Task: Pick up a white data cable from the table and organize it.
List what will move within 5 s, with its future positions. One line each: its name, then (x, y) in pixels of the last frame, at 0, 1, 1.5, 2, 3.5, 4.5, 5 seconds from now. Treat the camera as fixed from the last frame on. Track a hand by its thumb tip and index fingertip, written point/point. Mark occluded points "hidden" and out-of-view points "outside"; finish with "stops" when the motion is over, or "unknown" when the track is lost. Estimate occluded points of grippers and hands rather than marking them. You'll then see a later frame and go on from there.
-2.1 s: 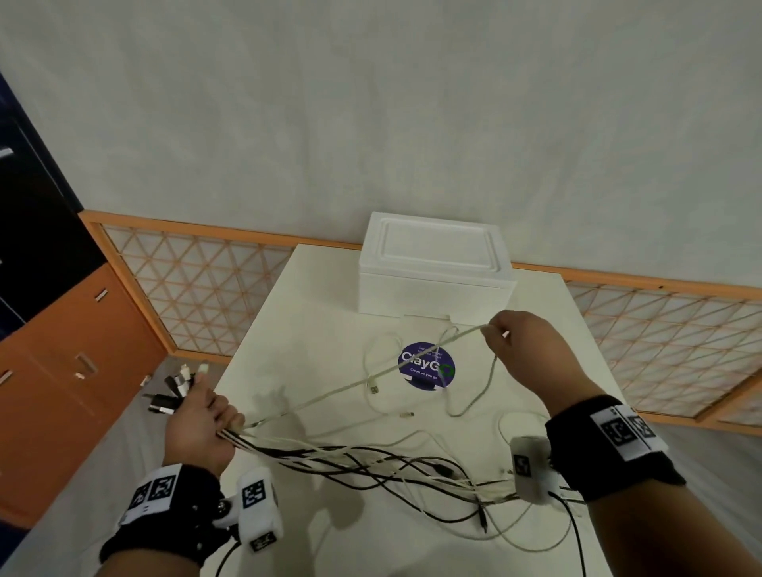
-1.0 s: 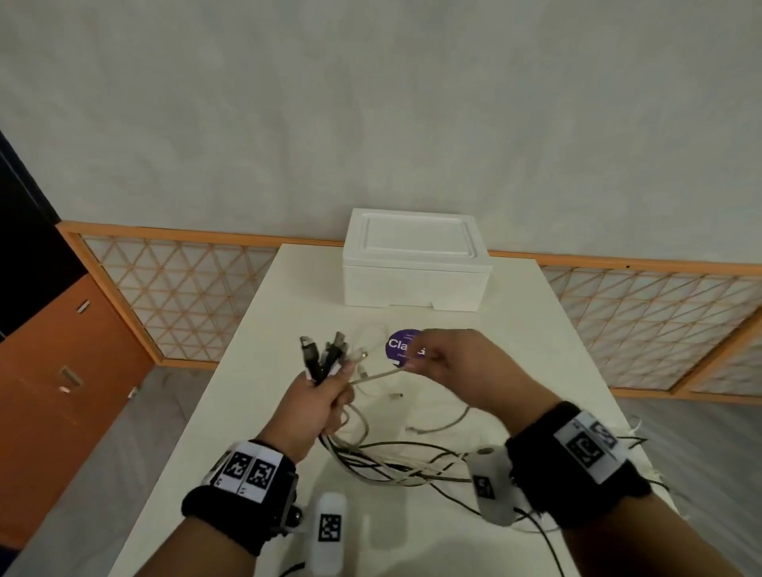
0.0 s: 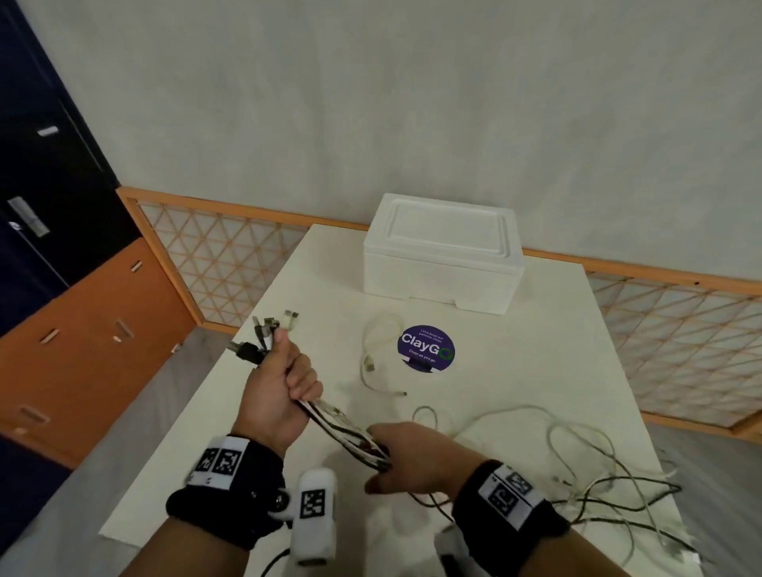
bundle of black and white data cables: (369, 450) (337, 430) (368, 404) (378, 403) (374, 390) (323, 350) (327, 351)
short white data cable: (371, 353) (358, 321) (365, 328) (350, 325) hidden hidden hidden
left hand: (280, 329)/(287, 366) (285, 366)/(295, 370) (349, 321)/(351, 322) (352, 323)/(362, 331) (291, 317)/(295, 336) (283, 307)/(322, 302) (261, 301)/(301, 289)
right hand: (370, 487)/(373, 455) (366, 359)/(367, 356) (379, 323)/(372, 315) (348, 346)/(351, 336) (427, 432)/(460, 436) (317, 359)/(330, 353) (317, 359)/(329, 357)

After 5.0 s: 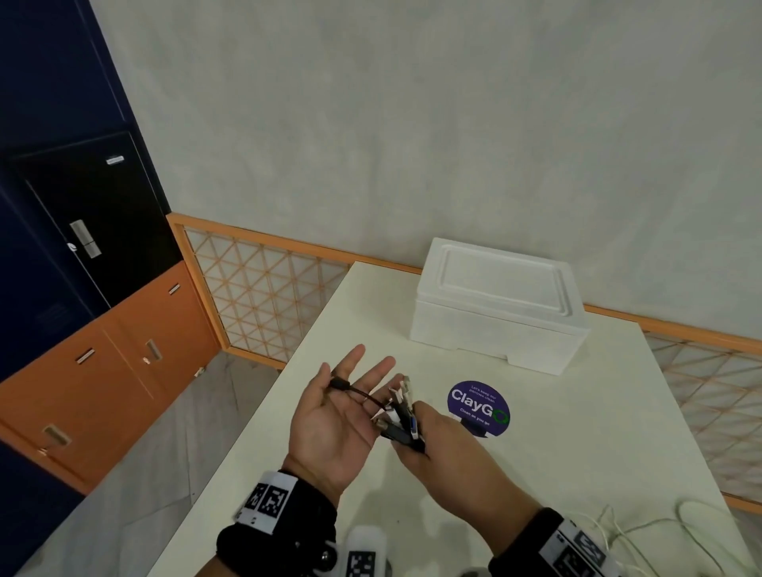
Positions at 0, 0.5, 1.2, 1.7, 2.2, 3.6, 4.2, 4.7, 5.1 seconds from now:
bundle of black and white data cables: (402, 424) (401, 418) (408, 424) (402, 417) (404, 417) (407, 389) (427, 385) (428, 375) (484, 355)
left hand: (334, 361)/(372, 349) (365, 355)/(412, 363) (404, 383)/(430, 384) (418, 383)/(430, 390) (398, 353)/(432, 370) (391, 335)/(389, 372) (440, 338)/(472, 374) (331, 288)/(343, 318) (462, 296)/(409, 319)
right hand: (392, 432)/(404, 431) (397, 432)/(403, 417) (410, 426)/(406, 418) (401, 418)/(389, 407) (401, 413)/(398, 384) (400, 397)/(413, 412) (415, 380)/(413, 404) (480, 404)/(502, 430) (472, 345)/(508, 362)

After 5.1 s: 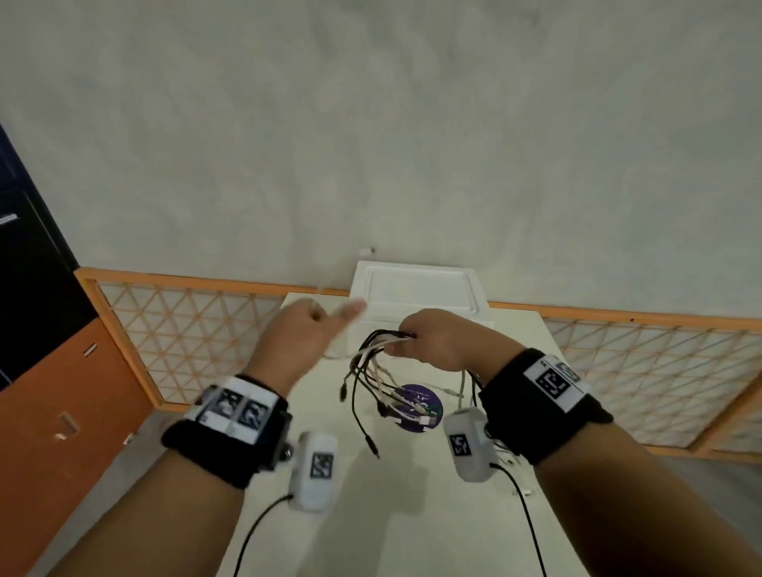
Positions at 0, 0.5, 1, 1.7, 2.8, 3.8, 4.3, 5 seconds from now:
bundle of black and white data cables: (393, 351) (408, 327) (424, 284) (382, 255) (375, 244) (370, 262) (400, 281) (393, 332)
left hand: (366, 305)/(327, 332) (412, 349)/(421, 303) (406, 264)/(392, 272) (313, 158)/(300, 156) (300, 138)/(291, 140) (307, 190)/(296, 188) (332, 225)/(324, 234) (392, 363)/(383, 352)
right hand: (382, 345)/(413, 353) (399, 340)/(398, 339) (438, 356)/(449, 347) (541, 497)/(556, 497) (522, 519)/(534, 489) (466, 435)/(472, 438) (573, 537)/(600, 472) (404, 327)/(399, 336)

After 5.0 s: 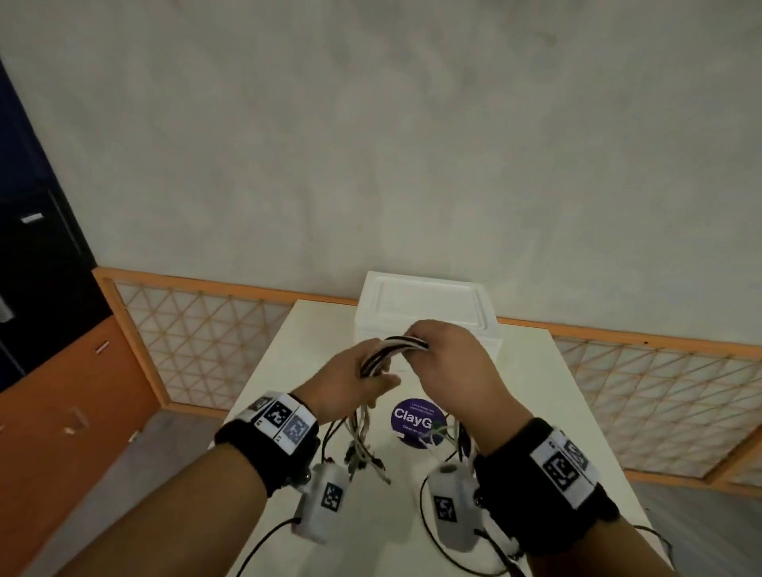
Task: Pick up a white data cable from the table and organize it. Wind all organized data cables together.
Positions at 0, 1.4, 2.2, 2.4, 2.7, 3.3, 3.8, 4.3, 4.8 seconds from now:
bundle of black and white data cables: (399, 347) (385, 423) (382, 466) (379, 475) (370, 467) (376, 470) (380, 471) stops
left hand: (396, 379)/(389, 367) (387, 395)/(400, 423) (400, 434)/(406, 435) (389, 434)/(397, 438) (377, 406)/(391, 405) (381, 417)/(381, 410) (388, 414)/(385, 413) (400, 411)/(397, 409) (388, 406)/(388, 397)
right hand: (410, 344)/(405, 352) (384, 427)/(381, 428) (336, 376)/(335, 393) (330, 380)/(349, 409) (338, 409)/(343, 358) (351, 406)/(346, 381) (375, 399)/(367, 392) (369, 381)/(367, 372) (344, 407)/(341, 354)

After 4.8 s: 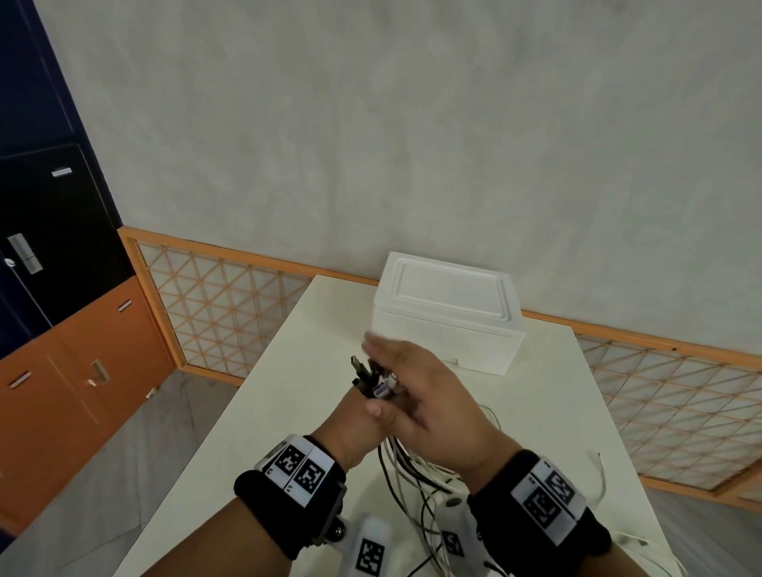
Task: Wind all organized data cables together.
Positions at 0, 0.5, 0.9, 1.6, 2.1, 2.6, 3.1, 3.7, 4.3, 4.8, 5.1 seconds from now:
bundle of black and white data cables: (402, 458) (389, 434) (378, 388) (381, 392) (374, 393) (395, 376) (387, 384) (370, 404) (540, 473) (372, 377) (378, 386)
left hand: (410, 392)/(412, 383) (403, 367)/(395, 356) (391, 382)/(378, 335) (374, 352)/(397, 358) (369, 332)/(406, 361) (340, 302)/(397, 308) (361, 307)/(411, 318) (384, 345)/(412, 355) (380, 329)/(402, 363) (357, 309)/(395, 334) (375, 329)/(411, 340)
right hand: (369, 389)/(368, 335) (376, 409)/(364, 369) (373, 388)/(378, 373) (386, 393)/(381, 379) (392, 394)/(385, 367) (391, 376)/(392, 388) (374, 390)/(380, 397) (378, 406)/(374, 385) (387, 370)/(378, 355) (386, 374)/(379, 358) (387, 383)/(380, 359)

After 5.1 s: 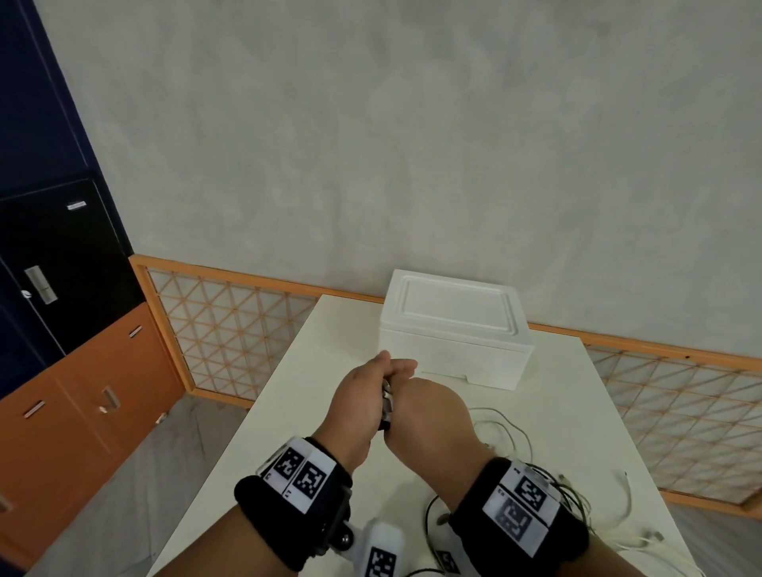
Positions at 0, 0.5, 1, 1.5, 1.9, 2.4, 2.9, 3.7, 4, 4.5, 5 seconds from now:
bundle of black and white data cables: (387, 407) (389, 411) (391, 431) (418, 403) (401, 420) (393, 402) (401, 411) (392, 400) (401, 407) (402, 425) (405, 395)
left hand: (382, 350)/(418, 359) (393, 369)/(411, 354) (382, 378)/(378, 412) (376, 372)/(375, 353) (413, 368)/(424, 402) (404, 349)/(422, 363) (386, 325)/(385, 365) (391, 315)/(386, 370) (359, 299)/(354, 351) (334, 299)/(328, 340) (330, 244)/(325, 295)
right hand: (396, 403)/(388, 380) (402, 409)/(394, 392) (384, 437)/(388, 416) (410, 388)/(409, 419) (386, 393)/(384, 417) (393, 399)/(390, 414) (403, 426)/(396, 428) (380, 406)/(392, 431) (397, 425)/(400, 441) (421, 425)/(424, 461) (437, 438)/(438, 439)

